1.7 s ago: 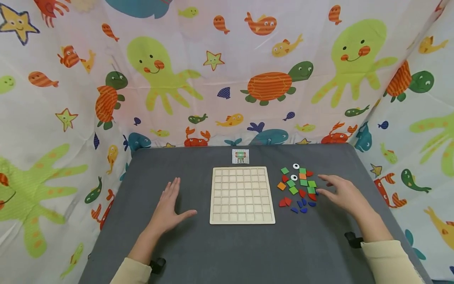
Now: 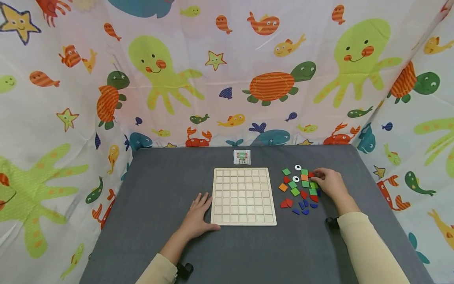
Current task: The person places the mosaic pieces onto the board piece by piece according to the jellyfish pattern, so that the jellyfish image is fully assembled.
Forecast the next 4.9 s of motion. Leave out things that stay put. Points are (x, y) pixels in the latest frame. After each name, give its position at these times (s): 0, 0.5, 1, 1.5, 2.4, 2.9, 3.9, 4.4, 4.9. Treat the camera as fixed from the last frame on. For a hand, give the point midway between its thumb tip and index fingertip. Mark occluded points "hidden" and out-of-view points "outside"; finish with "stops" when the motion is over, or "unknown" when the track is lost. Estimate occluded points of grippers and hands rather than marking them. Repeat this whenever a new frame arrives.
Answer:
red quarter-circle tile: (311, 175) (311, 174) (311, 173) (314, 173) (302, 169) (289, 169) (268, 174) (259, 176) (256, 177)
right hand: (312, 175) (309, 175) (312, 173) (312, 174) (301, 170) (288, 170) (266, 175) (258, 176) (255, 178)

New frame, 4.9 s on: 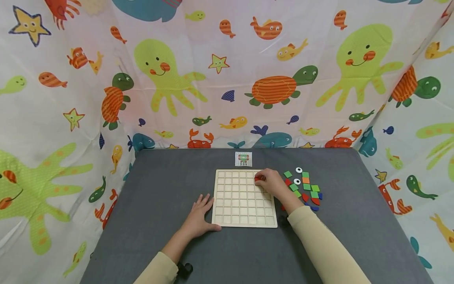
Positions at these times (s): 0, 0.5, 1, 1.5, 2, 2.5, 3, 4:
right hand: (256, 179) (256, 181) (256, 181) (262, 178) (277, 177) (297, 179) (311, 182) (319, 186)

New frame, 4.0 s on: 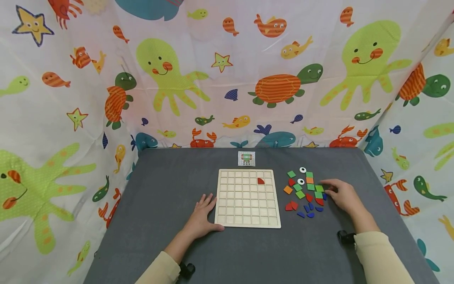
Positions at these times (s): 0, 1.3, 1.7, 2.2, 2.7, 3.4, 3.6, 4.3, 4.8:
light green square tile: (319, 189) (321, 187) (313, 180) (298, 176) (287, 175) (272, 176) (269, 176) (257, 176) (254, 179)
right hand: (323, 186) (319, 186) (312, 180) (299, 176) (288, 176) (272, 176) (269, 175) (258, 175) (254, 179)

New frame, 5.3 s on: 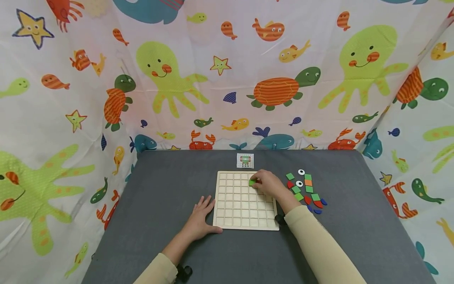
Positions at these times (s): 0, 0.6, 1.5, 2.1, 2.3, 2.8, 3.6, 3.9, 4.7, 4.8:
right hand: (252, 183) (252, 182) (272, 181) (286, 185) (292, 185) (303, 189) (314, 195) stops

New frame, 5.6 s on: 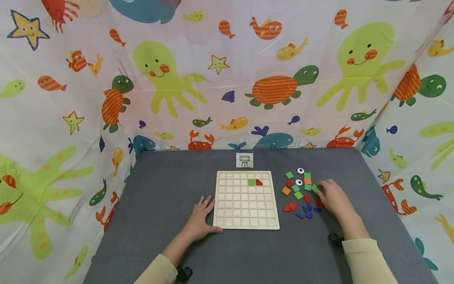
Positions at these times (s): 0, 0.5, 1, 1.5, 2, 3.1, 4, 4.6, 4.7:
green square tile: (314, 188) (308, 180) (298, 180) (288, 180) (279, 178) (260, 180) (247, 181) stops
right hand: (315, 188) (309, 181) (299, 181) (288, 181) (279, 179) (260, 179) (248, 180) (245, 183) (245, 183)

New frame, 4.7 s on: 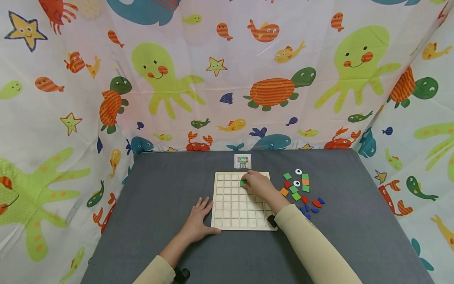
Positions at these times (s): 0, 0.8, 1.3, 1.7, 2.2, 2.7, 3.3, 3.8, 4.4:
right hand: (243, 184) (242, 184) (249, 183) (257, 182) (270, 184) (285, 188) (297, 193) stops

